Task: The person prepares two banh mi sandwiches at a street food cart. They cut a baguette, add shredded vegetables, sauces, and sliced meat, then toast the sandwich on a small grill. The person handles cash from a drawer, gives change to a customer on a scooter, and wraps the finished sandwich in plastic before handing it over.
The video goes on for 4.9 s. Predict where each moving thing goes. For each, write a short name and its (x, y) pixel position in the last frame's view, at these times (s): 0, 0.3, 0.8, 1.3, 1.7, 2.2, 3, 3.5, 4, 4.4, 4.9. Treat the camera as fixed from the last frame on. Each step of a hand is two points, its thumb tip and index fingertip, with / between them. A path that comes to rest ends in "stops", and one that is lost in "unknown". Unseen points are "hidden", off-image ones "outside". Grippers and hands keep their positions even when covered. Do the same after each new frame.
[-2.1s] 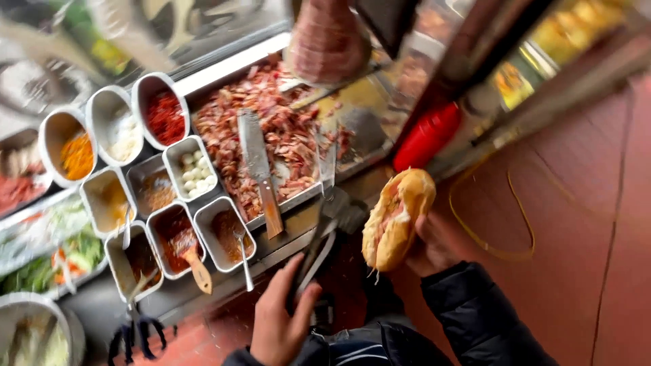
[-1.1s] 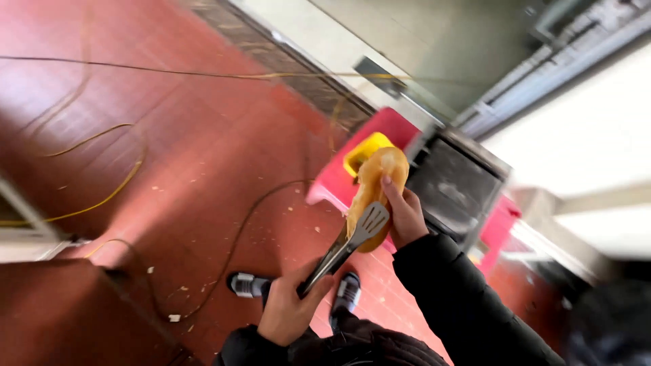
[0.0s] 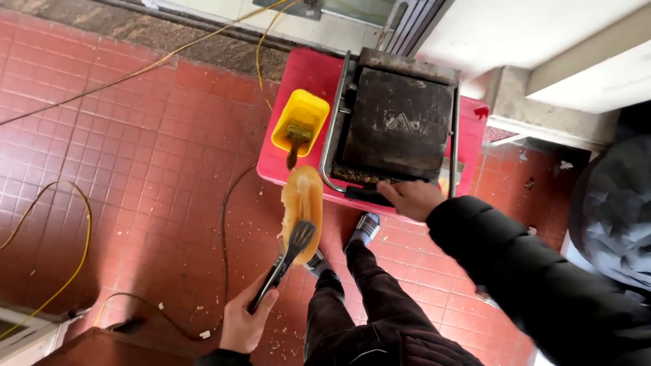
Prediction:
filled baguette sandwich: (301, 213) (369, 165) hidden hidden hidden hidden hidden hidden hidden hidden hidden
slotted metal tongs: (283, 264) (347, 205) (353, 182) (352, 182) (313, 201) (238, 278) outside outside stops
sandwich press lid with handle: (398, 127) (427, 76) (407, 123) (400, 126) (400, 125) (388, 136) hidden hidden hidden hidden hidden
left hand: (276, 294)/(273, 273) (339, 228)/(338, 216) (358, 184)/(354, 179) (360, 183)/(354, 178) (304, 220)/(305, 221) (249, 298)/(247, 285) outside outside outside outside outside
right hand: (380, 185)/(396, 210) (465, 33)/(496, 83) (391, 184)/(410, 200) (379, 194)/(397, 205) (380, 190)/(395, 203) (350, 205)/(347, 182) outside outside outside outside outside

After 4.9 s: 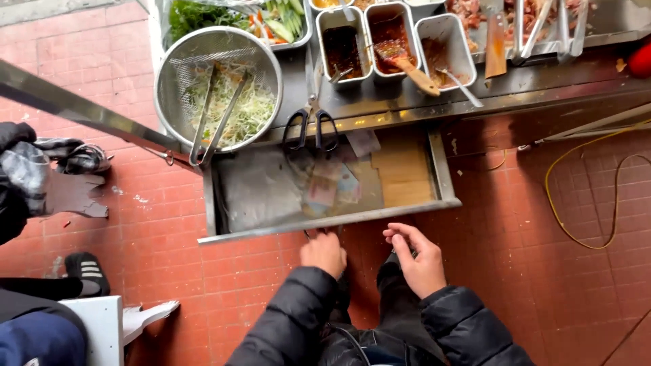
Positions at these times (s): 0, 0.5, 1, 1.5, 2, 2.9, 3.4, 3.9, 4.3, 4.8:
bunch of mixed banknotes: (321, 191) (321, 191) (372, 186) (409, 190) (394, 199) (420, 238) (427, 251) (427, 240) (421, 247) (400, 233)
left hand: (338, 248)/(331, 247) (337, 272)/(331, 257) (326, 192)/(330, 183) (326, 165)/(329, 165) (327, 172)/(319, 167) (350, 189)/(353, 170) (351, 189)/(349, 196) (349, 181)/(348, 181) (324, 229)/(330, 202) (328, 199)/(329, 192)
right hand: (396, 237)/(387, 225) (333, 197)/(350, 183) (371, 188)/(375, 181) (397, 203)/(407, 196) (392, 200)/(400, 195) (407, 224)/(394, 223) (400, 234)/(387, 230) (406, 225)/(394, 214) (399, 233)/(389, 231) (386, 230)/(383, 218)

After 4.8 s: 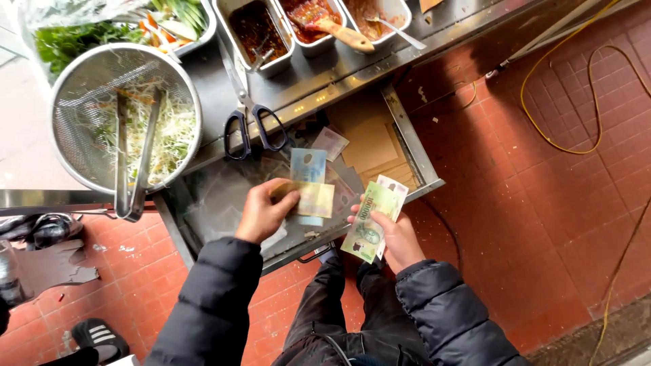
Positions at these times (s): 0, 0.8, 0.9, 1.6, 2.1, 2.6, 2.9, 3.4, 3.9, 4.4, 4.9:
bunch of mixed banknotes: (373, 219) (362, 234) (376, 241) (337, 242) (269, 246) outside outside outside outside outside outside
left hand: (299, 196)/(299, 188) (309, 171)/(297, 161) (299, 154)/(292, 145) (235, 232)/(234, 223) (97, 360)/(89, 347) outside outside outside outside outside outside
right hand: (367, 211)/(361, 198) (350, 221)/(345, 217) (358, 230)/(351, 228) (335, 230)/(338, 219) (252, 236)/(248, 228) outside outside outside outside outside outside

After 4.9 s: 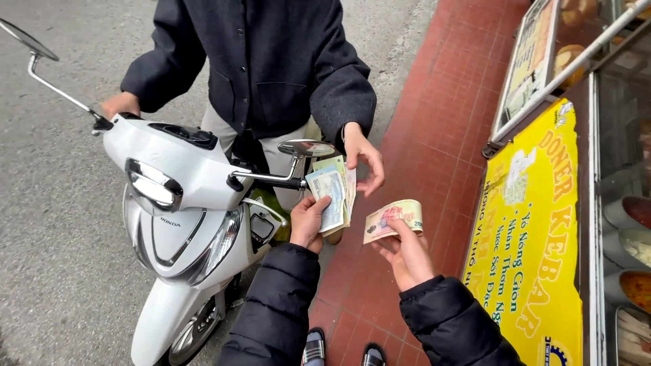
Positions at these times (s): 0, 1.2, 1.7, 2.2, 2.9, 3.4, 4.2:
pink and cream banknote: (393, 221) outside outside outside outside outside outside
left hand: (331, 196)/(328, 198) outside outside outside outside outside outside
right hand: (383, 219)/(393, 218) outside outside outside outside outside outside

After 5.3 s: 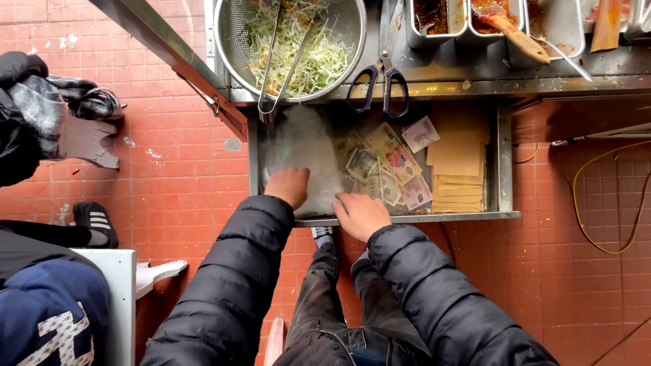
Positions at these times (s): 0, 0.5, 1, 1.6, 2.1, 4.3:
clear plastic bag: (305, 158) (303, 154) (291, 169) (306, 173) (363, 170) outside
left hand: (306, 179)/(304, 181) (296, 178)/(295, 176) (286, 186)/(292, 186) (333, 194)/(319, 184) (286, 179)/(288, 183) (490, 221)/(476, 224)
right hand: (335, 202)/(336, 195) (313, 202)/(310, 193) (307, 198)/(318, 192) (331, 175)/(339, 186) (377, 171)/(377, 182) (524, 190)/(481, 170)

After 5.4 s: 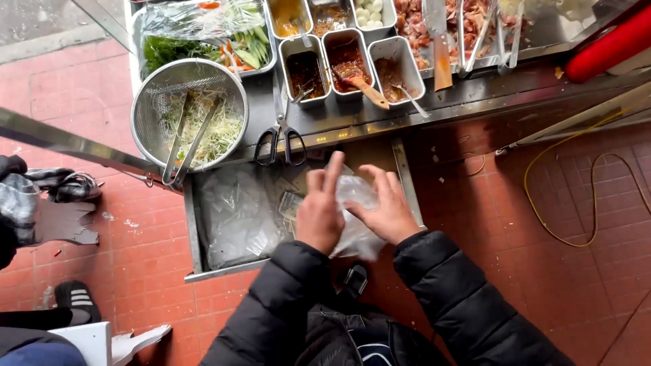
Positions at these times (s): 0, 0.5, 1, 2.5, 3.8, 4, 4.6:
clear plastic bag: (353, 213) (317, 202) (333, 197) hidden hidden hidden hidden
brown paper sleeve: (376, 159) (376, 159) (376, 159) outside outside outside outside
left hand: (332, 206)/(339, 152) (276, 199)/(294, 174) (319, 186)/(313, 183) outside outside outside outside
right hand: (345, 205)/(361, 168) (359, 195)/(359, 177) (381, 204)/(372, 176) outside outside outside outside

